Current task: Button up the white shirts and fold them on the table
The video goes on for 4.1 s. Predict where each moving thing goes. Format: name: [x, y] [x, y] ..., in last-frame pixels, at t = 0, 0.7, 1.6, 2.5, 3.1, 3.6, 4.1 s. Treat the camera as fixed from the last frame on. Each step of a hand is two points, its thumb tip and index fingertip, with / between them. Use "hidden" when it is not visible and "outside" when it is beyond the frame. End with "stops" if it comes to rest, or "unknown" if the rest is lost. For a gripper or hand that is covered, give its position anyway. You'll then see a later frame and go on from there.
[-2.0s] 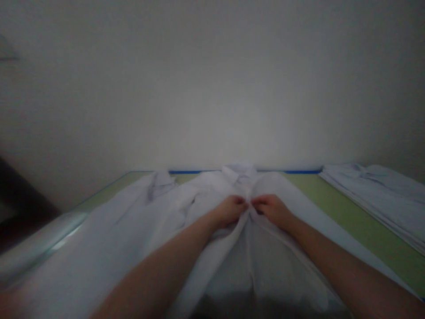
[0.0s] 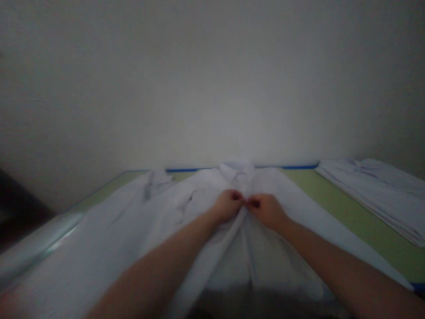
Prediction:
white button-up shirt: [247, 231] [247, 230] [247, 230] [250, 230] [255, 240] stops
left hand: [245, 202]/[243, 202] [244, 202]/[242, 199] [243, 203]/[243, 198] [247, 238]/[240, 221] [229, 218]/[233, 213] [236, 245]/[233, 231] [250, 245]/[253, 233]
right hand: [248, 206]/[248, 208] [250, 204]/[251, 207] [249, 206]/[248, 206] [251, 206]/[246, 208] [291, 218]/[300, 226] [279, 248]/[288, 258] [261, 241]/[259, 246]

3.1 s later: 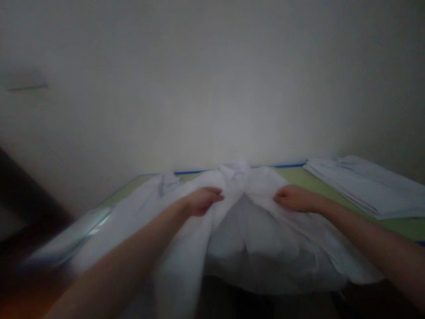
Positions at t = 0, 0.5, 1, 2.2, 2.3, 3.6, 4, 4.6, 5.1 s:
left hand: [226, 201]/[230, 199] [233, 222]/[231, 214] [243, 221]/[246, 214] [246, 221]/[247, 212] [246, 221]/[247, 212] [243, 227]/[244, 219] [243, 227]/[241, 215] [248, 226]/[249, 215] [243, 220]/[240, 203]
right hand: [274, 200]/[282, 207] [265, 221]/[272, 228] [251, 216]/[250, 222] [249, 225]/[245, 225] [249, 226]/[244, 225] [250, 228]/[252, 232] [250, 227]/[252, 231] [250, 225]/[254, 227] [247, 220]/[254, 224]

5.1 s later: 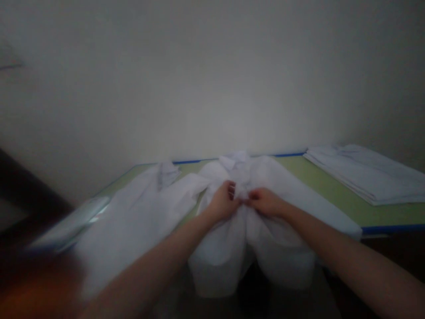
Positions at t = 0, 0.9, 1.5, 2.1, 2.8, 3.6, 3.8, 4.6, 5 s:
white button-up shirt: [247, 207] [247, 211] [251, 210] [253, 213] [254, 216] [262, 220] stops
left hand: [242, 203]/[238, 187] [237, 242]/[236, 244] [238, 220]/[243, 216] [231, 261]/[239, 243] [249, 288]/[252, 268] [273, 286]/[269, 258] [268, 284]/[265, 255] [269, 286]/[265, 258] [272, 281]/[266, 256]
right hand: [245, 203]/[252, 207] [261, 245]/[261, 241] [269, 216]/[271, 219] [286, 256]/[288, 260] [277, 259]/[267, 227] [275, 280]/[273, 282] [274, 281]/[271, 279] [275, 280]/[266, 280] [270, 281]/[270, 279]

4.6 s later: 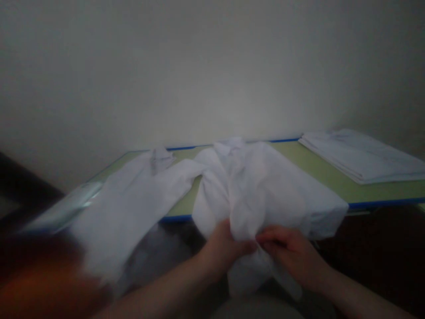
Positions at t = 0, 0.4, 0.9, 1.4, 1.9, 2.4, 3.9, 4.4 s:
left hand: [258, 250]/[256, 228] [261, 245]/[256, 226] [258, 240]/[257, 231] [257, 241]/[255, 227] [258, 240]/[254, 223] [257, 238]/[253, 220] [256, 238]/[254, 222] [252, 241]/[250, 225]
right hand: [263, 245]/[255, 246] [259, 246]/[260, 244] [259, 247]/[257, 243] [260, 250]/[260, 241] [265, 245]/[261, 239] [263, 247]/[262, 241] [263, 243]/[261, 233] [260, 245]/[263, 241]

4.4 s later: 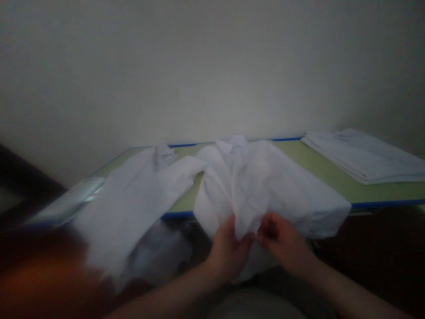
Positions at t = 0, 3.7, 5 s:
white button-up shirt: [254, 192] [247, 195] [244, 182]
left hand: [252, 235]/[250, 219] [208, 144]/[215, 133] [241, 152]/[241, 155]
right hand: [260, 239]/[263, 235] [240, 193]/[234, 181] [249, 160]/[247, 149]

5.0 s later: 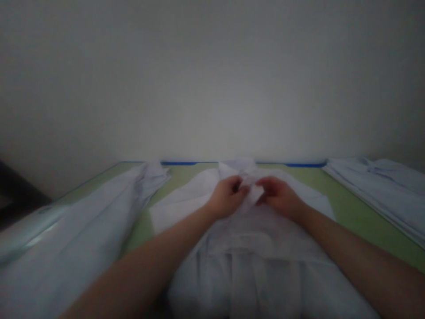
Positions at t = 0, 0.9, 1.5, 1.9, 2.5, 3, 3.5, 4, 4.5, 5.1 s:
left hand: [248, 188]/[246, 191] [251, 191]/[253, 190] [253, 192]/[254, 194] [253, 192]/[252, 199] [255, 192]/[255, 192] [250, 189]/[257, 188] [251, 191]/[255, 190] [251, 190]/[255, 190] [248, 194]/[254, 193] [249, 196]/[254, 196]
right hand: [260, 203]/[256, 184] [254, 194]/[256, 194] [260, 192]/[264, 194] [260, 191]/[261, 192] [261, 191]/[261, 193] [260, 190]/[262, 194] [260, 190]/[261, 193] [259, 190]/[259, 194] [263, 187]/[255, 181] [262, 197]/[265, 199]

